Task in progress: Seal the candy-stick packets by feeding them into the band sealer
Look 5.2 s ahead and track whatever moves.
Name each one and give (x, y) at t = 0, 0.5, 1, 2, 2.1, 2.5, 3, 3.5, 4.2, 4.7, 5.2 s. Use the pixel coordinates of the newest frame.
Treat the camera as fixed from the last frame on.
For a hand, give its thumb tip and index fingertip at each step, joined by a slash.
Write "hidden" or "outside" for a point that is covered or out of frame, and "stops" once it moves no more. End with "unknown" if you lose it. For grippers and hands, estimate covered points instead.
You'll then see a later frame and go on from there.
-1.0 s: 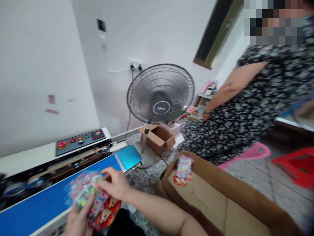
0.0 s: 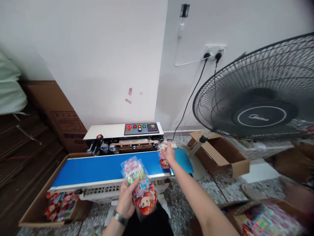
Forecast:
bunch of candy-stick packets: (140, 186) (143, 182) (144, 181) (145, 179) (145, 179) (140, 187) (140, 185) (144, 185) (139, 183) (138, 187) (139, 187)
candy-stick packet: (164, 156) (134, 156) (134, 156) hidden hidden hidden hidden hidden hidden hidden hidden
candy-stick packet: hidden hidden hidden (160, 171) (159, 170) (171, 159) (157, 156) (128, 160) (128, 160) hidden hidden
candy-stick packet: hidden hidden hidden hidden hidden hidden hidden (154, 170) (153, 159) (121, 162) (121, 162)
candy-stick packet: hidden hidden hidden hidden hidden hidden hidden hidden hidden (163, 163) (155, 158)
left hand: (139, 178)/(136, 170) (142, 175)/(139, 166) (143, 176)/(138, 166) (149, 175)/(140, 164) (148, 176)/(139, 165) (141, 180)/(135, 170) (140, 177)/(135, 168) (143, 177)/(138, 168) (139, 177)/(135, 168) (139, 178)/(135, 170) (141, 180)/(137, 170)
right hand: (161, 150)/(162, 144) (150, 165)/(148, 167) (151, 164)/(150, 164) (162, 164)/(160, 163) (160, 166)/(159, 163) (173, 155)/(171, 154) (160, 152)/(159, 149) (157, 159)/(154, 160) (156, 152)/(155, 150) (166, 152)/(165, 154) (156, 151)/(154, 149)

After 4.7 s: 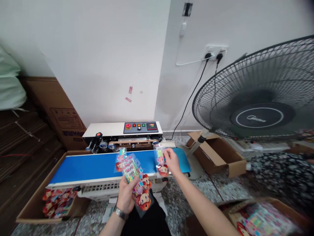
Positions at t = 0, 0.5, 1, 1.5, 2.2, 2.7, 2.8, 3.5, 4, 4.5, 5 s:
bunch of candy-stick packets: (137, 184) (138, 184) (142, 186) (139, 187) (142, 186) (140, 188) (140, 188) (140, 192) (141, 184) (137, 182) (139, 182)
candy-stick packet: (162, 162) (154, 157) (126, 159) (126, 159) hidden hidden hidden hidden hidden hidden hidden
candy-stick packet: hidden hidden (149, 168) (127, 166) (89, 161) (89, 161) (89, 161) hidden hidden hidden hidden
candy-stick packet: hidden hidden hidden hidden (151, 170) (162, 155) (159, 155) (113, 160) (113, 160) hidden hidden
candy-stick packet: hidden hidden hidden hidden hidden hidden hidden (166, 157) (147, 157) stops
candy-stick packet: hidden hidden hidden hidden hidden hidden hidden hidden hidden (162, 162) (152, 156)
left hand: (138, 176)/(134, 168) (140, 177)/(136, 167) (142, 177)/(138, 167) (140, 179)/(136, 169) (142, 177)/(140, 169) (142, 180)/(140, 175) (142, 180)/(141, 175) (141, 180)/(139, 175) (141, 175)/(138, 169) stops
right hand: (165, 151)/(164, 153) (155, 150)/(154, 148) (153, 158)/(151, 160) unknown

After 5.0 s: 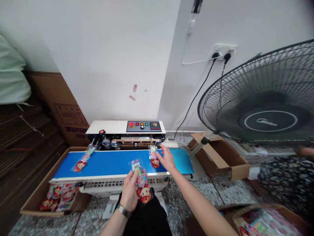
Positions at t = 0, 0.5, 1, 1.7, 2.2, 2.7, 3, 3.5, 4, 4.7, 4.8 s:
bunch of candy-stick packets: (261, 223) (261, 223) (261, 223) outside outside outside outside (152, 194) (142, 183) (134, 178) (134, 177)
candy-stick packet: (155, 156) (124, 158) (124, 158) hidden hidden hidden hidden hidden hidden hidden hidden
candy-stick packet: hidden (169, 159) (150, 157) hidden hidden hidden hidden hidden hidden hidden hidden
left hand: (138, 170)/(139, 169) (138, 172)/(140, 168) (140, 177)/(141, 172) unknown
right hand: (156, 153)/(159, 146) (168, 153)/(170, 148) (162, 159)/(161, 149) outside (268, 227)/outside outside/(313, 235) (194, 225)/(195, 187) (159, 179)/(157, 177) (153, 172)/(149, 170) (167, 148)/(166, 149) (164, 149)/(163, 148)

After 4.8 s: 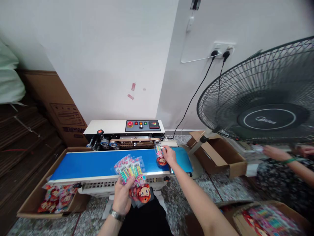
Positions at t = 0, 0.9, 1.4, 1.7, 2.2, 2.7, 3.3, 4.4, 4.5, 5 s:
bunch of candy-stick packets: (134, 178) (134, 177) (140, 173) (135, 176) (140, 175) (141, 175) (137, 177) (138, 184) stops
candy-stick packet: (160, 155) (104, 159) (104, 159) hidden hidden hidden hidden hidden hidden hidden
candy-stick packet: hidden (165, 154) (135, 152) (135, 152) (135, 152) hidden hidden hidden hidden hidden
candy-stick packet: hidden hidden hidden (168, 155) (144, 153) (144, 153) (144, 153) hidden hidden hidden
candy-stick packet: hidden hidden hidden hidden hidden hidden (165, 155) (85, 163) (85, 163) hidden
candy-stick packet: hidden hidden hidden hidden hidden hidden hidden (161, 154) (156, 155) (125, 159)
left hand: (135, 176)/(131, 172) (136, 175)/(132, 170) (138, 170)/(137, 165) (137, 174)/(136, 169) (141, 174)/(140, 169) (143, 173)/(140, 167) (139, 174)/(136, 169) (140, 175)/(138, 173) (136, 172)/(137, 171) (138, 172)/(138, 169)
right hand: (164, 148)/(162, 147) (168, 149)/(166, 148) (148, 168)/(148, 166) (168, 150)/(169, 149) (149, 165)/(146, 163) (149, 165)/(149, 167) (167, 147)/(166, 148) (161, 150)/(162, 148) (158, 151)/(159, 146) (159, 160)/(159, 157)

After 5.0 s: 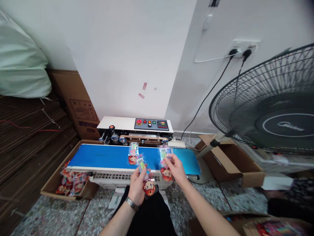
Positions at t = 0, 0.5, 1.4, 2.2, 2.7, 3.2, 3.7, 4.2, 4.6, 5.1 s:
bunch of candy-stick packets: (286, 235) (286, 235) (286, 235) outside outside outside outside (165, 194) (143, 183) (144, 176)
candy-stick packet: (166, 165) (164, 155) (111, 152) hidden hidden hidden hidden hidden hidden hidden
candy-stick packet: hidden hidden (164, 155) (135, 154) hidden hidden hidden hidden hidden hidden
candy-stick packet: hidden hidden hidden hidden hidden hidden hidden (167, 192) (172, 159) (155, 155)
left hand: (146, 167)/(146, 164) (147, 169)/(147, 167) (149, 172)/(151, 169) (168, 197)/(164, 190) unknown
right hand: (166, 158)/(166, 156) (166, 149)/(167, 144) (167, 153)/(168, 145) outside (279, 229)/outside outside (210, 205)/(210, 187) (165, 179)/(167, 171) (173, 151)/(175, 149) (158, 157)/(158, 152)

